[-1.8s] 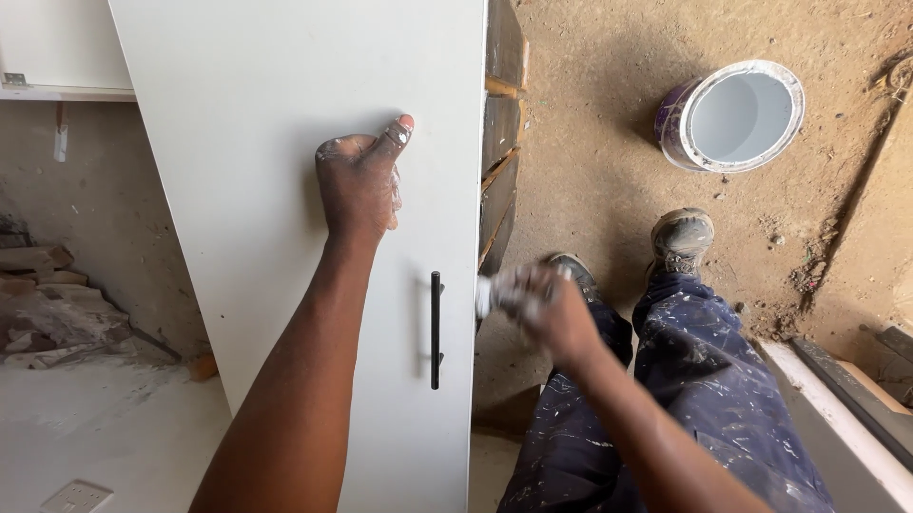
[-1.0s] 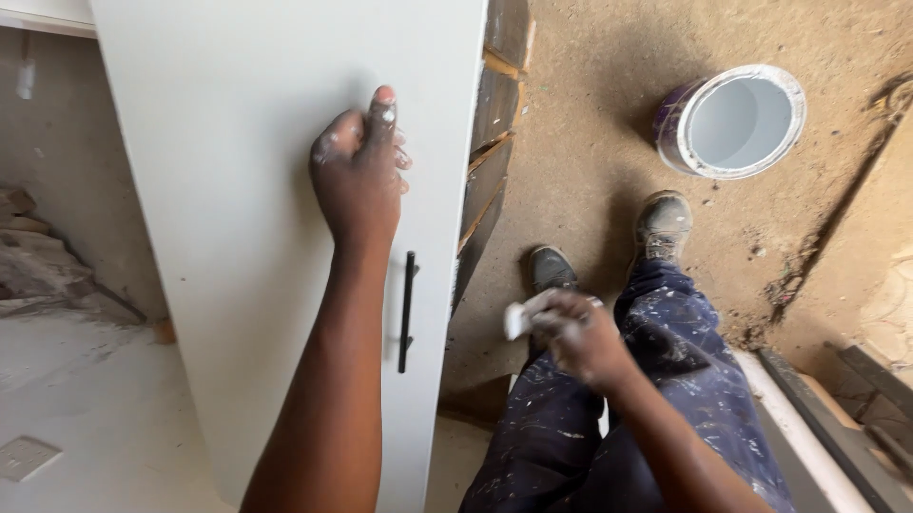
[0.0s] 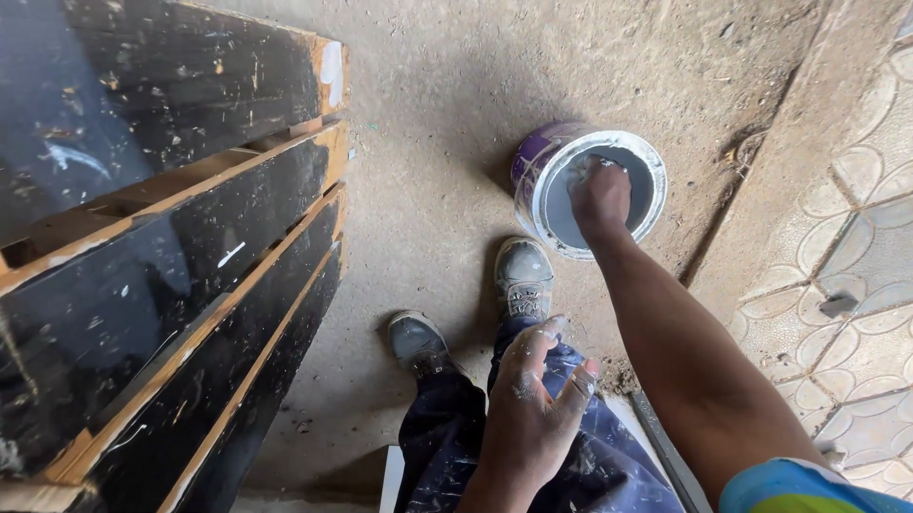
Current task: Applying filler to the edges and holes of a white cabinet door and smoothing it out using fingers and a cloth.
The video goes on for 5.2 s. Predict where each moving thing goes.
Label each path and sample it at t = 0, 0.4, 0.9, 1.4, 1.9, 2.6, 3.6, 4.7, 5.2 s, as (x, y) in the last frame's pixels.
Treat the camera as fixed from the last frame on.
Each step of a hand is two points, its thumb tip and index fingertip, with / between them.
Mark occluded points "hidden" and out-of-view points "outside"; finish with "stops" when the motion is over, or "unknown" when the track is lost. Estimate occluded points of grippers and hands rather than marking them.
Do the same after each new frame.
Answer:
paint-stained wadded white cloth: (582, 174) (583, 191) (574, 234) (583, 229) (575, 237) (572, 275) outside outside outside
left hand: (591, 366)/(563, 328) (580, 379)/(555, 344) (574, 412)/(554, 374) (567, 418)/(545, 380) (569, 423)/(546, 383) (504, 463)/(511, 453) outside outside outside
right hand: (574, 171)/(579, 169) (592, 185)/(585, 192) (574, 233)/(574, 234) (586, 208)/(592, 230) (573, 214)/(581, 234) (554, 241)/(544, 264) outside outside outside

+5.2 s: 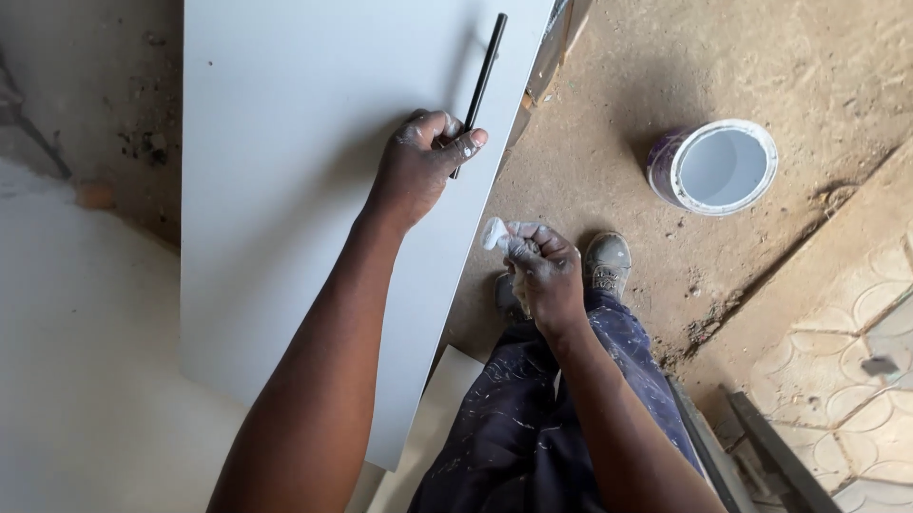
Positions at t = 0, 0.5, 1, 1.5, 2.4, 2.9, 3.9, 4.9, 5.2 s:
paint-stained wadded white cloth: (508, 249) (483, 291) (539, 152) (479, 323) (417, 440) (419, 482) (422, 485) (497, 252) (547, 160)
left hand: (481, 136)/(465, 149) (480, 153)/(444, 165) (479, 133)/(445, 163) (451, 198)/(440, 174) (433, 327)/(360, 278) (433, 328)/(362, 278) (434, 329)/(362, 281) (408, 304)/(373, 272) (402, 304)/(373, 269)
right hand: (501, 234)/(504, 242) (484, 291)/(502, 310) (534, 150)/(529, 153) (482, 324)/(485, 330) (416, 440)/(413, 446) (422, 465)/(407, 472) (420, 474)/(407, 479) (507, 229)/(495, 242) (542, 150)/(531, 150)

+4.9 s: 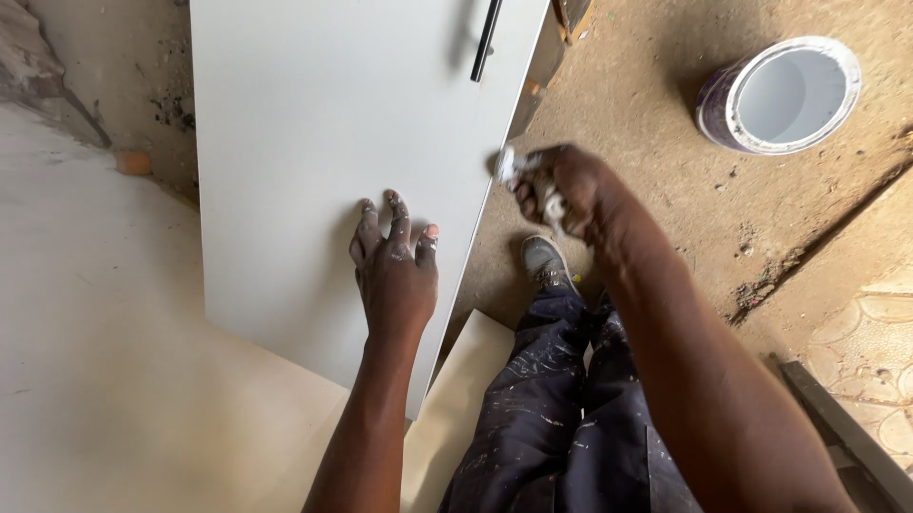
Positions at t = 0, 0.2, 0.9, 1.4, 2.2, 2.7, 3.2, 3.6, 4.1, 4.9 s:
paint-stained wadded white cloth: (528, 180) (587, 52) (668, 371) hidden hidden hidden hidden hidden hidden hidden
left hand: (431, 231)/(394, 199) (424, 231)/(394, 195) (464, 337)/(444, 343) outside unknown
right hand: (539, 153)/(526, 168) (581, 41)/(568, 40) (673, 338)/(647, 339) unknown

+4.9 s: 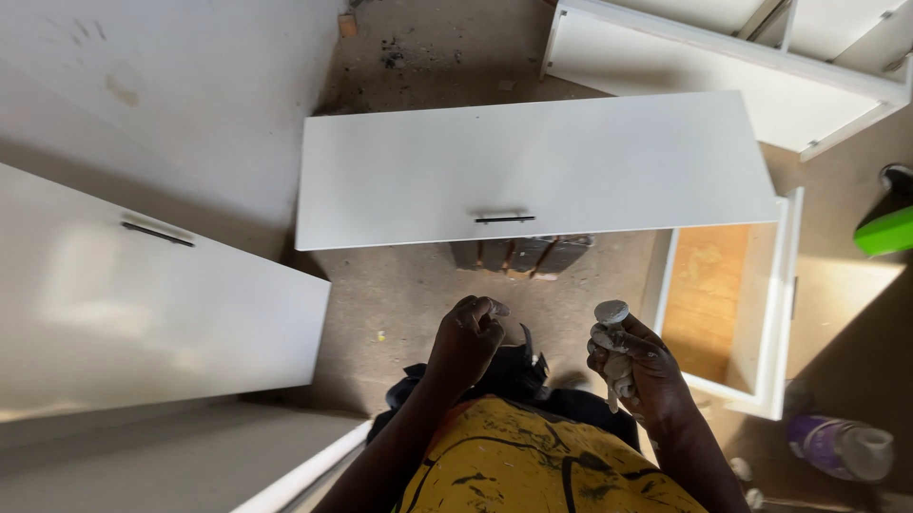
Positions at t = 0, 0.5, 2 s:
paint-stained wadded white cloth: (615, 349) (557, 407) (413, 285)
left hand: (490, 329)/(508, 318) (438, 361)/(450, 354) (369, 223)/(410, 261)
right hand: (605, 340)/(602, 318) (568, 380)/(548, 373) (428, 266)/(398, 279)

